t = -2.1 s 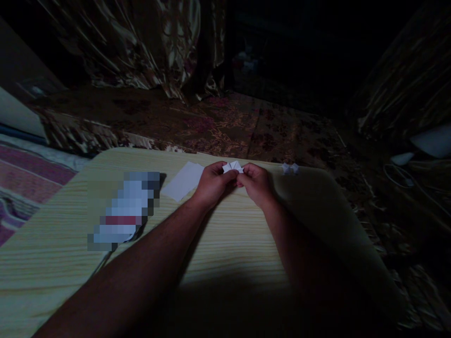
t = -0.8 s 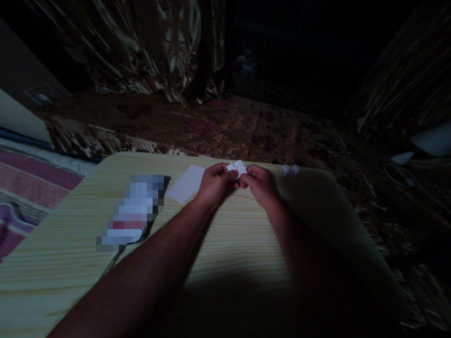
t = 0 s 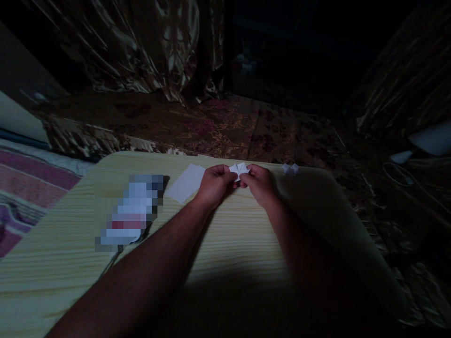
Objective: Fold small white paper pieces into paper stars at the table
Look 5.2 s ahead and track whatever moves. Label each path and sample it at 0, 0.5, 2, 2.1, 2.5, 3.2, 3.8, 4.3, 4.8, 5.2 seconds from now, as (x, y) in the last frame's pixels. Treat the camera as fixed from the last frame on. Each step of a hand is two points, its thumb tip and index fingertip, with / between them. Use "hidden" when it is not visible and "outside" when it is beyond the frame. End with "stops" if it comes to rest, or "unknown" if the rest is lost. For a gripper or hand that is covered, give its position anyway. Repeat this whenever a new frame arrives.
left hand: (239, 176)/(233, 177) (240, 176)/(235, 176) (238, 170)/(234, 169) (238, 171)/(234, 168) (237, 172)/(229, 161) (240, 174)/(235, 167) (236, 175)/(236, 168) (236, 177)/(236, 167) (236, 175)/(236, 170) (234, 174)/(235, 171)
right hand: (242, 176)/(240, 175) (240, 175)/(240, 176) (242, 175)/(241, 170) (243, 175)/(241, 167) (249, 166)/(244, 162) (242, 170)/(244, 170) (240, 173)/(240, 170) stops

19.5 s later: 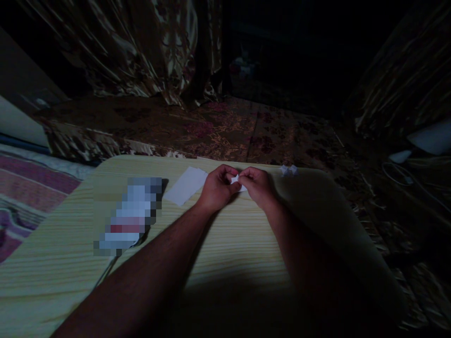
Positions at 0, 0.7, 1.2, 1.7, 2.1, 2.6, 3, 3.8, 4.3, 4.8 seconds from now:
left hand: (243, 185)/(237, 175) (237, 179)/(232, 169) (228, 171)/(230, 165) (234, 176)/(231, 168) (239, 179)/(233, 164) (237, 176)/(234, 171) (235, 177)/(235, 172) (235, 176)/(235, 173) (237, 176)/(233, 174) (237, 176)/(231, 166)
right hand: (240, 178)/(240, 179) (240, 177)/(240, 177) (243, 175)/(242, 173) (240, 173)/(242, 168) (239, 176)/(243, 174) (239, 175)/(241, 163) (239, 174)/(241, 174) (238, 175)/(239, 173) (240, 176)/(239, 174) (240, 175)/(241, 169)

